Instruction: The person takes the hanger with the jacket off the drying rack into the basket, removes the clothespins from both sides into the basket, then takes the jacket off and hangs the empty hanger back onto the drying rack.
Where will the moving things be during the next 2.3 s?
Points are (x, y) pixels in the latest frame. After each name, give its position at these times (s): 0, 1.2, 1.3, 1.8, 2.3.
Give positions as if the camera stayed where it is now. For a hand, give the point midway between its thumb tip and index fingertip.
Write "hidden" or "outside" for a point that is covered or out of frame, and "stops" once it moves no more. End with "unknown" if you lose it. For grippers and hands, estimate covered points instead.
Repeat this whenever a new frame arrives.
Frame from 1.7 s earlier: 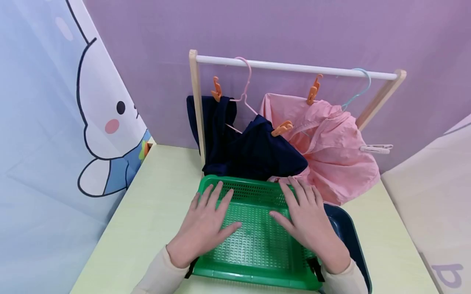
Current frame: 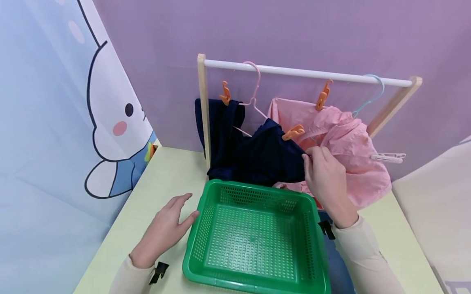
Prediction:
navy blue jacket: (252, 152) (265, 149) (263, 150) (273, 156) (281, 165)
pink wire hanger: (253, 104) (280, 103) (277, 104) (291, 117) (305, 135)
orange clothespin: (293, 132) (326, 135) (323, 138) (338, 151) (358, 164)
orange clothespin: (225, 93) (254, 86) (249, 87) (259, 101) (267, 119)
left hand: (193, 203) (199, 192) (200, 192) (200, 176) (214, 128)
right hand: (305, 155) (334, 158) (332, 159) (347, 170) (366, 178)

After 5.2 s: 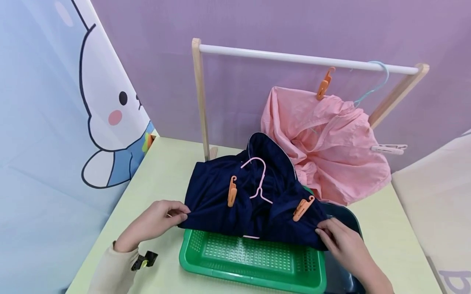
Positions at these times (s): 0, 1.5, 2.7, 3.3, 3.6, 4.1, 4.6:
orange clothespin: (302, 209) (304, 210) (337, 207) (343, 218) (345, 219) hidden hidden
right hand: (316, 232) (306, 208) (341, 207) (343, 217) (345, 218) (343, 214) (315, 200)

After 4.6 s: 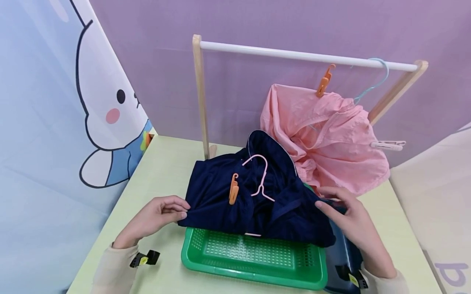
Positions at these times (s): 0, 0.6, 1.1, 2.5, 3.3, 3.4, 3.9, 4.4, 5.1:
navy blue jacket: (255, 195) (251, 195) (248, 199) (243, 196) (255, 195) stops
orange clothespin: (234, 189) (234, 189) (234, 189) (250, 189) (313, 199) (321, 202) (342, 223) (343, 225) hidden
right hand: (317, 196) (254, 190) (235, 187) (252, 191) (316, 201) (323, 205) (343, 223) (344, 227) (340, 222)

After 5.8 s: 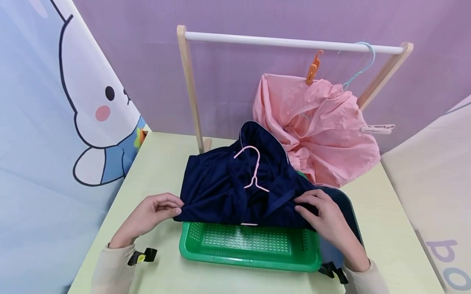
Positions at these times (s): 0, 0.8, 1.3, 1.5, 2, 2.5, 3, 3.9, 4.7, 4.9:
pink wire hanger: (255, 184) (258, 182) (259, 178) (259, 177) (254, 177) (251, 179) (244, 177) (220, 172) (215, 166) (219, 168)
left hand: (179, 209) (185, 205) (207, 198) (213, 194) (225, 184) (221, 180) (214, 178) (189, 171) (186, 169) (190, 171)
right hand: (295, 206) (292, 205) (293, 199) (293, 199) (288, 198) (288, 196) (277, 193) (307, 195) (313, 198) (317, 193)

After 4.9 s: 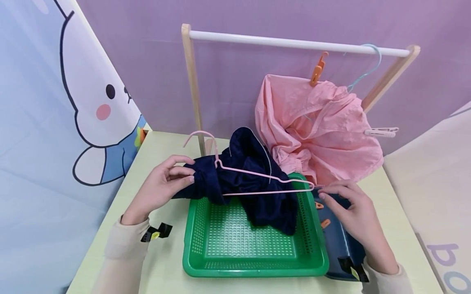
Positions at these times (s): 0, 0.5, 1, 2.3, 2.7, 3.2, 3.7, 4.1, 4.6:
pink wire hanger: (221, 169) (256, 182) (282, 186) (329, 196) (349, 196) (365, 187) (335, 157) (308, 123) hidden
left hand: (192, 172) (222, 181) (248, 187) (267, 199) (253, 197) (208, 196) (185, 212) (187, 219) unknown
right hand: (320, 196) (294, 193) (288, 191) (337, 200) (363, 199) (377, 190) (344, 159) (316, 126) unknown

